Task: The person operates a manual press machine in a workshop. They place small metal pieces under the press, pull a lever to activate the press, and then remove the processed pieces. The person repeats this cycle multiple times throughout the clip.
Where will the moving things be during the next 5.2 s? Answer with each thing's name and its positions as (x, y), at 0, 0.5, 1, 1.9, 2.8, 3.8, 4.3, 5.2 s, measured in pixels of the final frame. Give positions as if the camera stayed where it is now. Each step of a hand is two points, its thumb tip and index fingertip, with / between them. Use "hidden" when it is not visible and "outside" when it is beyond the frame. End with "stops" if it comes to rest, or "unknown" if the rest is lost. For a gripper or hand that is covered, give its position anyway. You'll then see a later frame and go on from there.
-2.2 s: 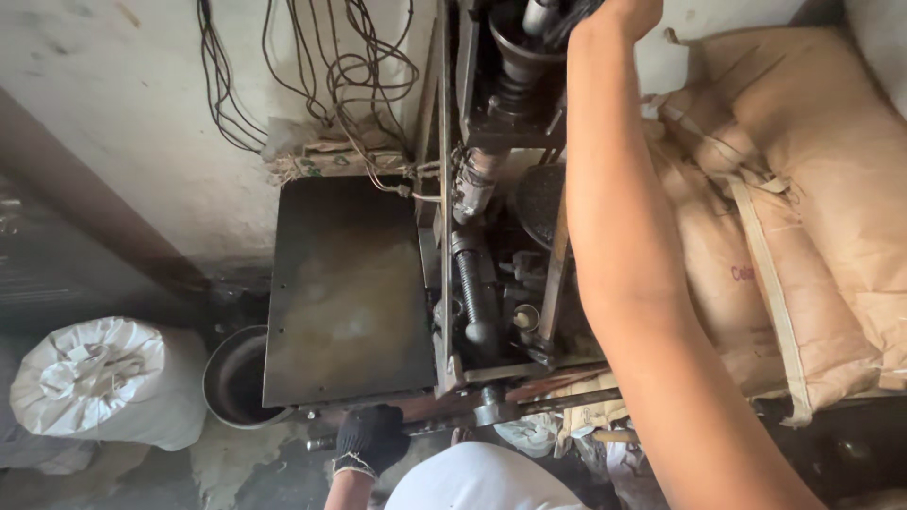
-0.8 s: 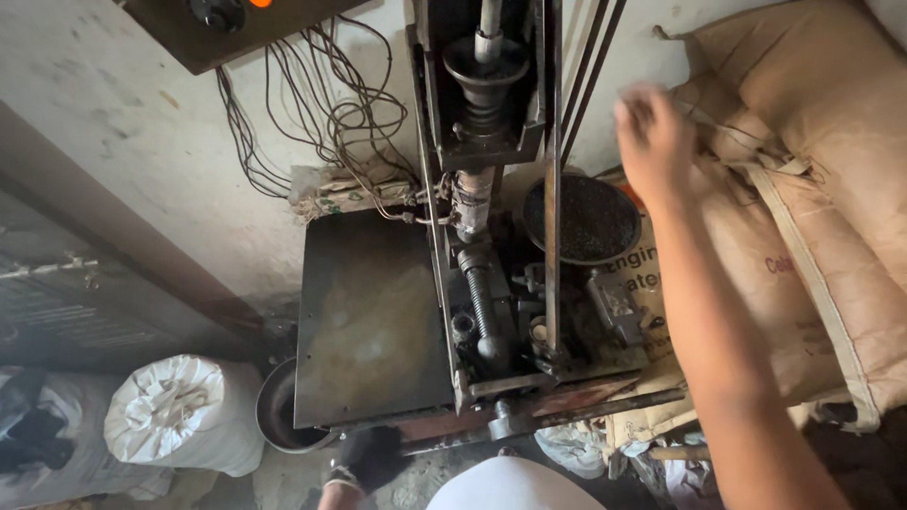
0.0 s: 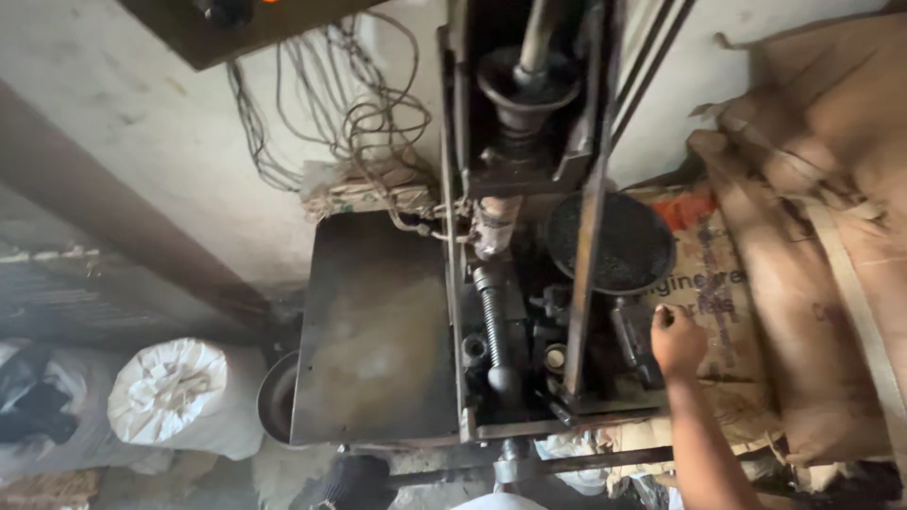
long steel T-bar screw handle: (516, 468) (535, 476) (529, 464) (548, 468) (528, 468) (586, 458) (574, 466) (574, 466)
steel mould half with guide pins: hidden hidden hidden hidden hidden hidden (466, 251) (411, 276)
left hand: (388, 481)/(383, 476) (394, 502)/(386, 497) (397, 495)/(387, 483) (400, 497)/(382, 491) (377, 432)/(391, 416) (368, 391)/(372, 370) (480, 256)/(447, 231) (407, 286)/(393, 259)
right hand: (660, 306)/(663, 305) (662, 303)/(671, 307) (665, 322)/(673, 323) (751, 416)/(732, 437) (406, 500)/(413, 488) (721, 425)/(738, 426) (533, 253)/(536, 261) (510, 263)/(509, 254)

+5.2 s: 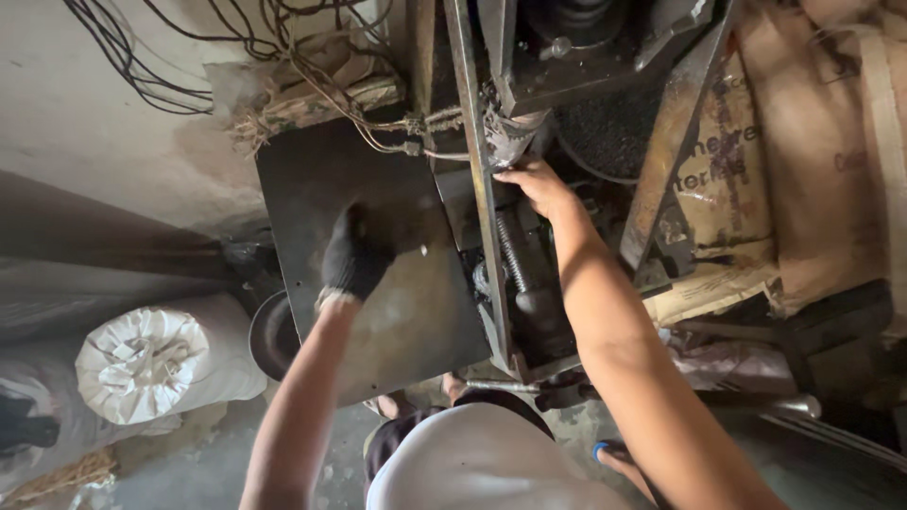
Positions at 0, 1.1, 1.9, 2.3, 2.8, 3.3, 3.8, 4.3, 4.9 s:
steel mould half with guide pins: (395, 227) (347, 290) (350, 286) (350, 286) (350, 286) (350, 286) (355, 301) (362, 300) (439, 310)
flat steel mould plate: (418, 231) (383, 277) (425, 312) (452, 213) (459, 185) (472, 193) stops
left hand: (393, 239)/(366, 209) (335, 283)/(334, 262) (398, 354)/(389, 324) (439, 244)/(439, 220) (443, 207)/(441, 183) (372, 326)/(324, 281) (355, 301)/(349, 263) (334, 351)/(356, 258) (441, 346)/(441, 288)
right hand: (500, 175)/(495, 163) (342, 323)/(383, 262) (528, 352)/(537, 332) (530, 317)/(545, 305) (529, 318)/(536, 312) (529, 320)/(538, 318) (532, 316)/(544, 312) (537, 313)/(544, 308) (542, 318)/(549, 310)

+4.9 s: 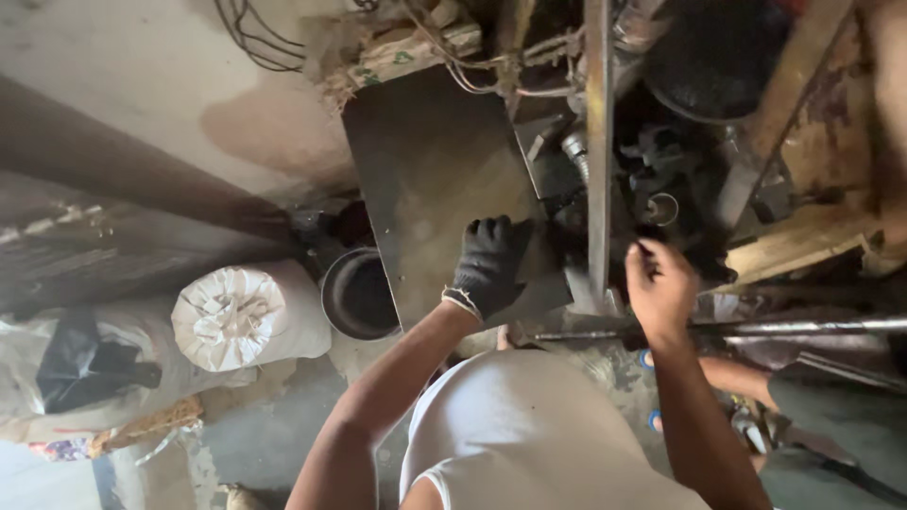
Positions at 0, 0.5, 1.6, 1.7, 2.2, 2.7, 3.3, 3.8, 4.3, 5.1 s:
steel mould half with guide pins: (522, 249) (446, 268) (438, 275) (437, 273) (432, 273) (430, 271) (435, 263) (426, 264) (426, 264) (433, 270)
flat steel mould plate: (546, 140) (546, 140) (546, 140) (546, 140) (546, 140) (546, 140) (546, 140) (531, 134) (519, 222) (465, 260)
square black plastic frame piece: hidden (498, 289) (508, 267) (518, 271) (516, 243) (447, 147) (436, 132) stops
left hand: (524, 284)/(528, 224) (432, 309)/(414, 231) (454, 278)/(427, 231) (434, 253)/(408, 223) (424, 252)/(405, 228) (421, 249)/(404, 226) (446, 233)/(431, 210) (541, 140)/(536, 136) (517, 240)/(506, 227) (415, 252)/(409, 252)
right hand: (632, 251)/(639, 245) (486, 279)/(480, 281) (538, 265)/(521, 268) (538, 270)/(522, 277) (514, 232)/(511, 247) (437, 152)/(442, 143) (551, 321)/(545, 301) (650, 339)/(639, 327) (546, 304)/(549, 269) (461, 275)/(464, 271)

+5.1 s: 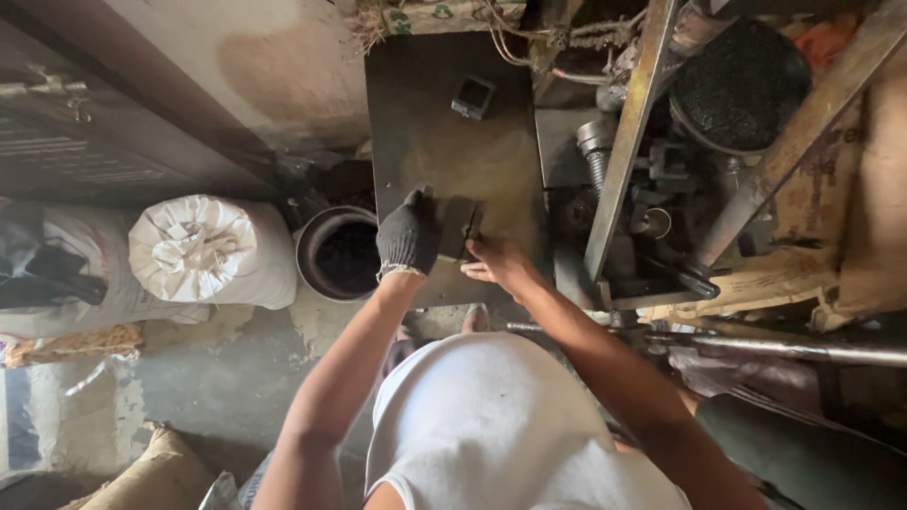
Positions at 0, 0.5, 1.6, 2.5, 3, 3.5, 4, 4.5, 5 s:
long steel T-bar screw handle: (701, 343) (701, 343) (701, 343) (701, 343) (701, 343) (711, 336) (600, 341) (643, 319) (650, 328)
steel mould half with guide pins: (449, 227) (467, 228) (551, 115) (570, 118) hidden hidden hidden hidden hidden
flat steel mould plate: (471, 231) (482, 238) (561, 132) hidden hidden hidden hidden hidden hidden
left hand: (436, 205)/(428, 204) (477, 221)/(474, 204) (556, 139)/(524, 100) (574, 117)/(562, 115) (576, 132)/(563, 113) (446, 267)/(448, 243) (429, 286)/(425, 262) (435, 281)/(430, 256) (522, 360)/(510, 337)
right hand: (473, 240)/(473, 239) (511, 261)/(495, 257) (627, 260)/(638, 257) (625, 252)/(639, 265) (641, 246)/(647, 245) (750, 367)/(777, 349) (581, 334)/(582, 324) (747, 329)/(739, 332) (873, 281)/(862, 286)

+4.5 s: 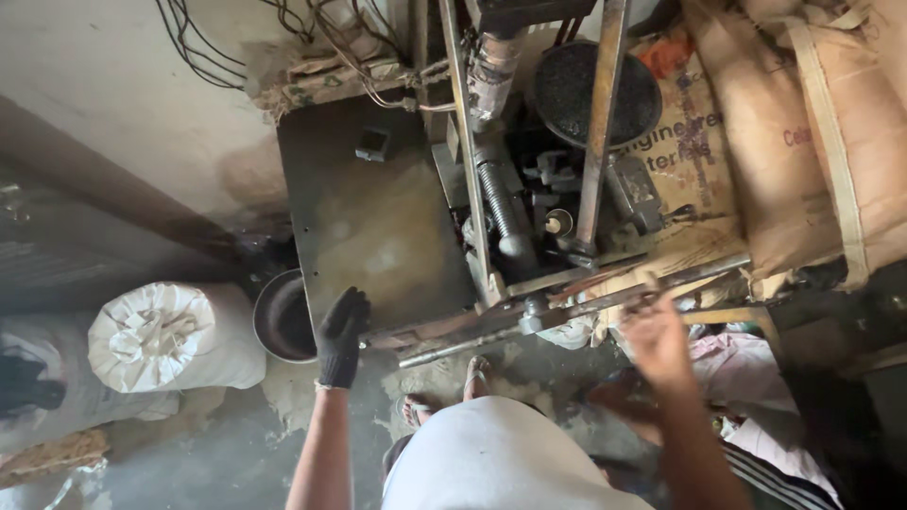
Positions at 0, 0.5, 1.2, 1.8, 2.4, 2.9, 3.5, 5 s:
long steel T-bar screw handle: (567, 313) (574, 320) (524, 299) (531, 323) (523, 331) (524, 336) (529, 337) (538, 337)
small dark switch lever: (682, 214) (682, 214) (682, 214) (682, 214) (642, 203) (636, 175) (637, 174) (645, 167)
left hand: (359, 311)/(353, 290) (465, 375)/(454, 358) (419, 350)/(396, 339) (454, 375)/(431, 364) (457, 371)/(440, 369) (460, 375)/(440, 373) (466, 371)/(446, 374) (472, 364)/(452, 373)
right hand: (653, 300)/(647, 304) (740, 232)/(734, 239) (693, 232)/(689, 238) (687, 259)/(683, 255) (635, 209)/(632, 193) (627, 172)/(626, 168) (628, 171)/(627, 168) (633, 167)/(632, 159)

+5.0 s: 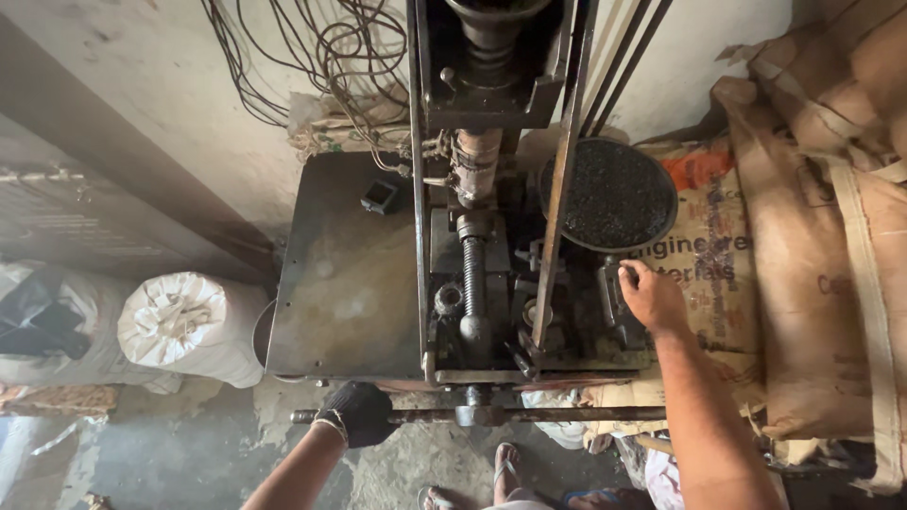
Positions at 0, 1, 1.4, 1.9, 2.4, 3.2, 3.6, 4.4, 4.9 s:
small dark switch lever: (631, 273) (629, 273) (628, 276) (628, 275) (628, 276) (631, 274) (633, 277) (646, 280) (641, 332)
right hand: (620, 269)/(623, 261) (620, 269)/(623, 263) (619, 270)/(622, 266) (621, 271)/(622, 267) (621, 271)/(622, 267) (623, 268)/(623, 264) (626, 271)/(626, 266) (647, 278)/(638, 271) (636, 310)/(648, 305)

